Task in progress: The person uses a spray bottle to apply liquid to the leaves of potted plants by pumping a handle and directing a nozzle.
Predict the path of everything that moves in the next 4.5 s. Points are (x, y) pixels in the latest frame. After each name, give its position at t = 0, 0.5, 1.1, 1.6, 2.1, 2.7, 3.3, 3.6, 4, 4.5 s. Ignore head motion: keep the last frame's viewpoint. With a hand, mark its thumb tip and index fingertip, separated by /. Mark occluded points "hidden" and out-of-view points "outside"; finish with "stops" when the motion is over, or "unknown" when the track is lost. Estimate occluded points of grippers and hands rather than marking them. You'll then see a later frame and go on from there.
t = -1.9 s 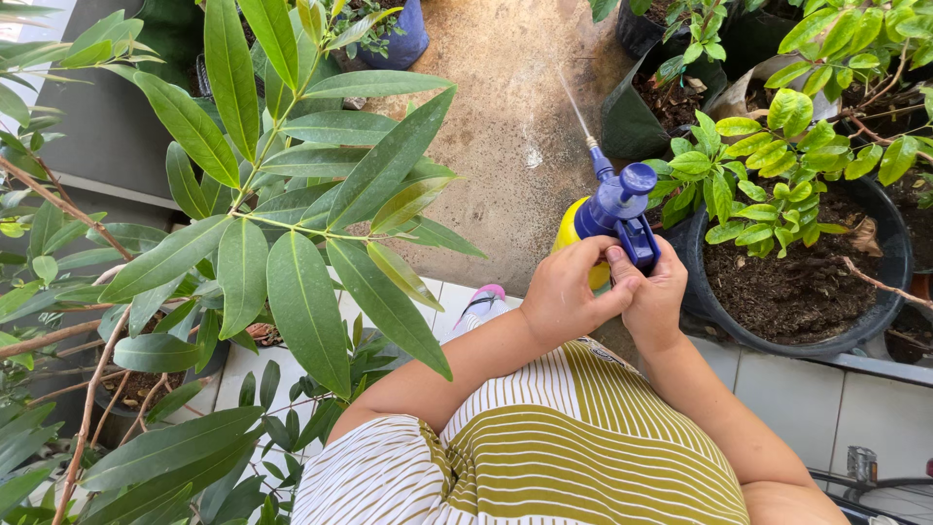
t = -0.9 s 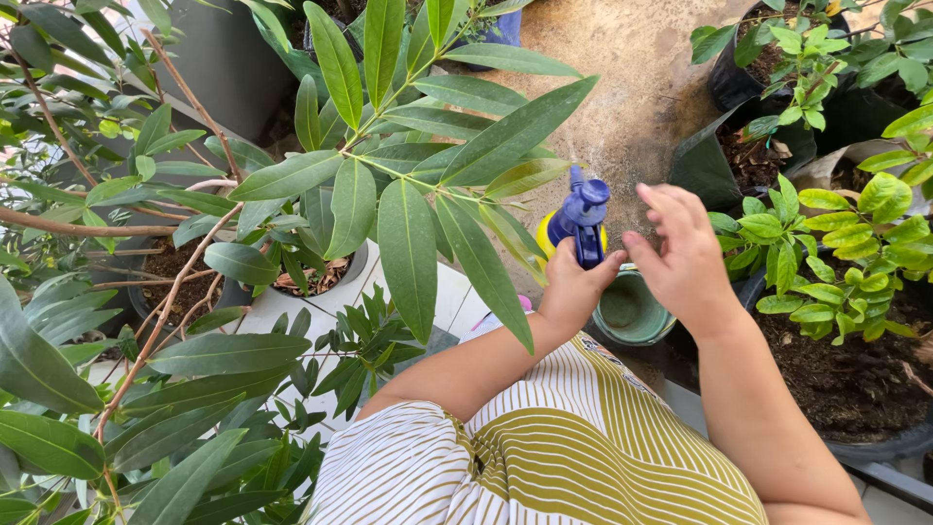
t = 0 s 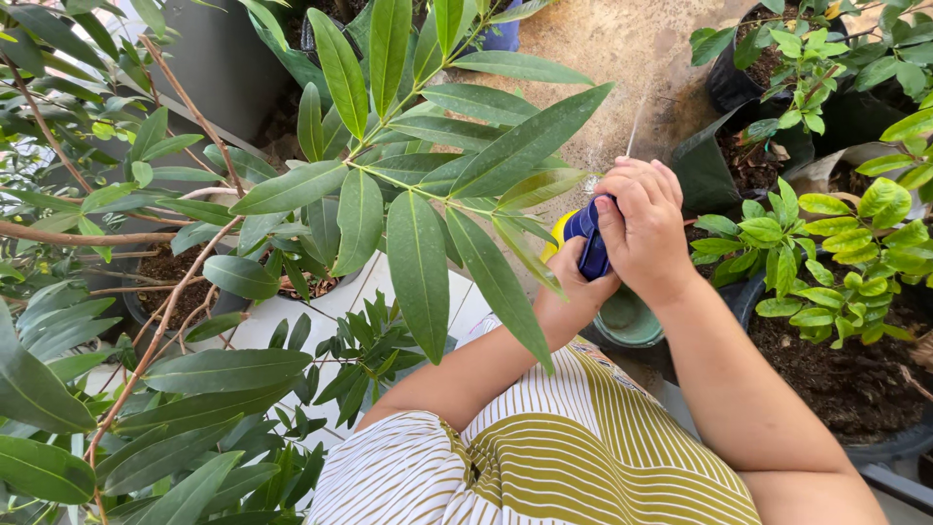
yellow and blue pump spray bottle: (583, 235) (591, 225) (619, 219) (657, 220) (714, 266) (736, 290) (694, 264) (695, 239) (734, 224) (726, 262)
left hand: (620, 269)/(600, 260) (627, 262)/(605, 248) (645, 264)/(623, 246) (681, 269)/(669, 253) (735, 339)/(729, 298) (727, 300)/(729, 283) (632, 232)/(664, 249) (627, 209)/(645, 218) (682, 225)/(683, 178) (695, 311)/(717, 218)
right hand: (598, 199)/(601, 189) (616, 180)/(612, 178) (652, 194)/(649, 179) (632, 320)/(666, 286) (701, 320)/(714, 295) (730, 322)/(745, 324) (702, 311)/(720, 310) (708, 291)/(746, 283) (745, 257)/(776, 269) (719, 296)/(743, 305)

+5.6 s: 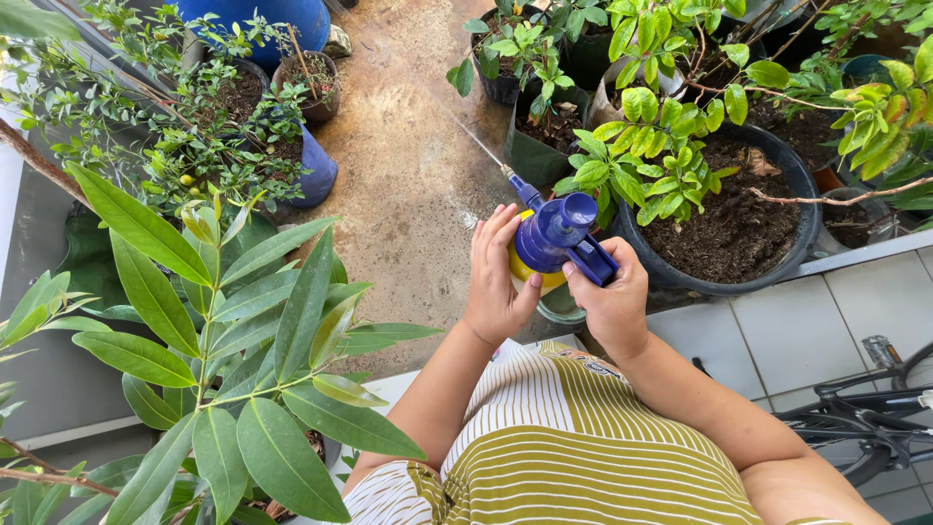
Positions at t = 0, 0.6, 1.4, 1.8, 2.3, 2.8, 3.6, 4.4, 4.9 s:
yellow and blue pump spray bottle: (547, 242) (542, 247) (530, 264) (532, 259) (540, 257) (562, 240) (624, 224) (629, 227) (632, 228)
left hand: (542, 271)/(517, 216) (552, 269)/(521, 223) (493, 238)/(489, 212) (517, 255)/(488, 203) (548, 254)/(534, 214) (575, 268)/(560, 237) (642, 302)/(625, 252) (654, 303)/(636, 244) (659, 310)/(633, 253)
right hand: (566, 265)/(585, 262) (557, 278)/(571, 273) (547, 287)/(566, 282) (545, 283)/(563, 277) (545, 286)/(564, 279) (569, 268)/(585, 265) (623, 251)/(643, 246) (623, 256)/(630, 253) (624, 263)/(630, 253)

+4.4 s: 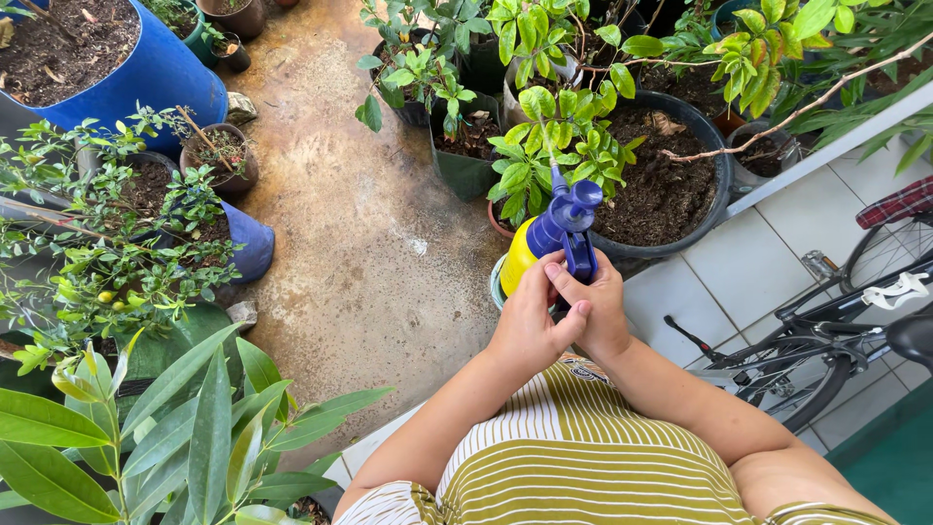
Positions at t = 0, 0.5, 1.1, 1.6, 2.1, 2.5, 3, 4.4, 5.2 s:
left hand: (589, 307)/(559, 253) (593, 313)/(559, 262) (582, 315)/(553, 264) (581, 313)/(552, 263) (583, 314)/(553, 265) (579, 316)/(551, 269) stops

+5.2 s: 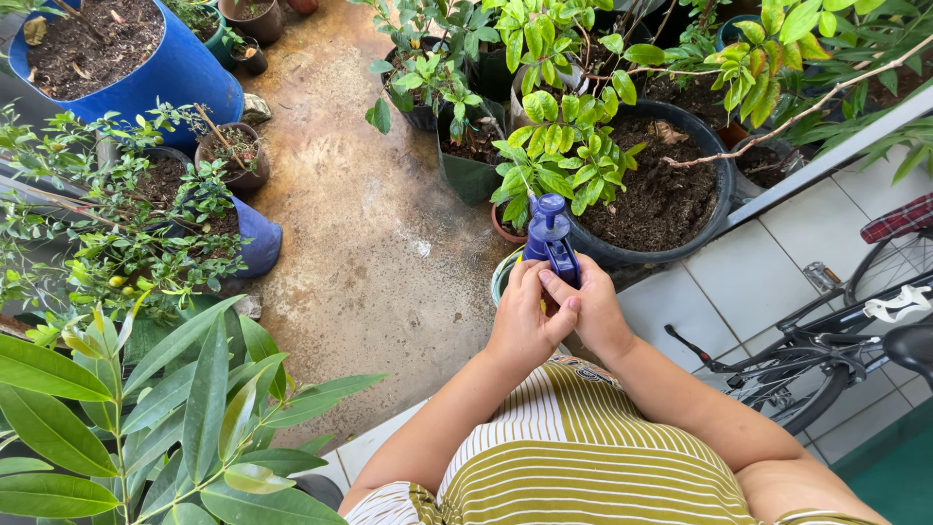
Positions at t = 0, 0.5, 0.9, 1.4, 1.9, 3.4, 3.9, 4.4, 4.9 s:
yellow and blue pump spray bottle: (547, 244) (546, 246) (551, 248) (555, 250) (569, 245) (569, 247) (569, 243) (558, 245) (549, 243)
left hand: (575, 304)/(551, 269) (577, 303)/(549, 264) (580, 307)/(554, 267) (582, 312)/(559, 269) (586, 313)/(567, 259) (595, 320)/(575, 265) (599, 322)/(576, 264) (569, 271)/(561, 275) (548, 257)/(547, 276)
right hand: (546, 273)/(546, 263) (549, 273)/(546, 259) (554, 273)/(551, 262) (558, 276)/(560, 268) (562, 277)/(565, 265) (572, 279)/(578, 274) (577, 278)/(579, 275) (575, 266)/(564, 267) (558, 283)/(555, 284)

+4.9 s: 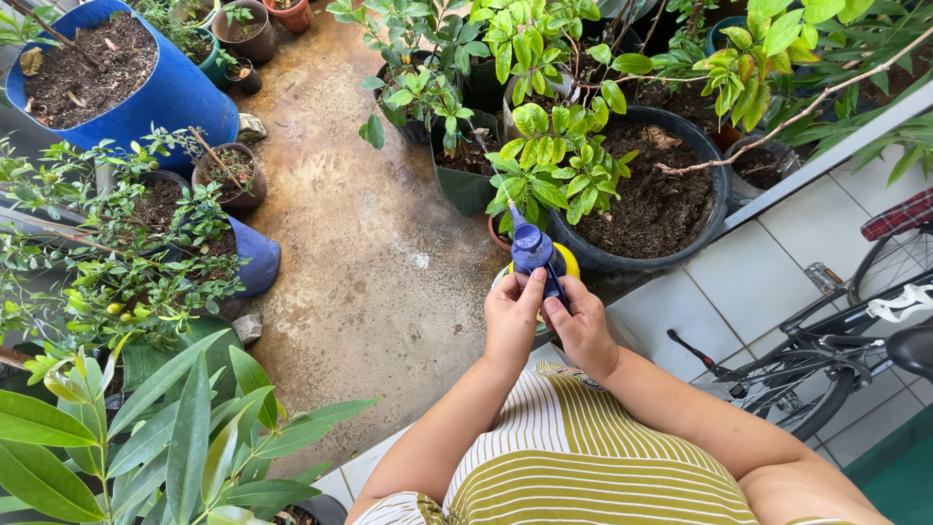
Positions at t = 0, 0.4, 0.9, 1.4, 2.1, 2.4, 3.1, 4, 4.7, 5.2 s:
yellow and blue pump spray bottle: (539, 261) (542, 261) (541, 255) (535, 258) (538, 283) (538, 286) (518, 272) (507, 261) (521, 272) (519, 273)
left hand: (539, 275)/(538, 293) (539, 275)/(536, 290) (560, 284)/(535, 280) (549, 283)/(541, 283) (553, 306)/(541, 314) (557, 312)/(544, 317) (536, 296)/(526, 296) (527, 298)/(524, 280) (537, 297)/(540, 295) (546, 296)/(539, 297)
right hand: (549, 301)/(547, 302) (546, 305)/(550, 300) (543, 306)/(535, 290) (535, 314)/(538, 297) (538, 273)/(535, 240) (567, 237)/(566, 213) (536, 293)/(552, 245) (523, 316)/(538, 284) (533, 305)/(539, 284) (538, 307)/(542, 290)

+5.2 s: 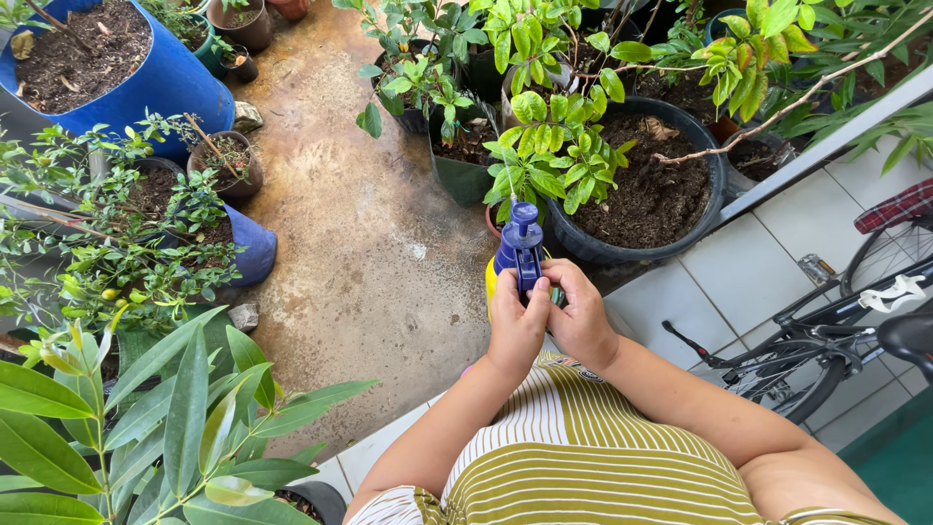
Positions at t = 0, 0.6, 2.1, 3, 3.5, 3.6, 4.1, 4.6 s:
yellow and blue pump spray bottle: (518, 258) (530, 255) (569, 285) (547, 279) (552, 278) (540, 283) (532, 263) (553, 262)
left hand: (544, 281)/(537, 282) (555, 286)/(544, 281) (577, 312)/(566, 313) (563, 297)/(552, 296) (563, 298)/(550, 302) (554, 299)/(545, 297) (549, 292)/(543, 285) (573, 301)/(560, 293)
right hand: (536, 292)/(540, 274) (536, 297)/(546, 279) (591, 220)/(587, 212) (544, 241)/(554, 238) (551, 216)/(559, 208) (531, 235)/(536, 227) (557, 286)/(557, 279) (564, 282)/(556, 276)

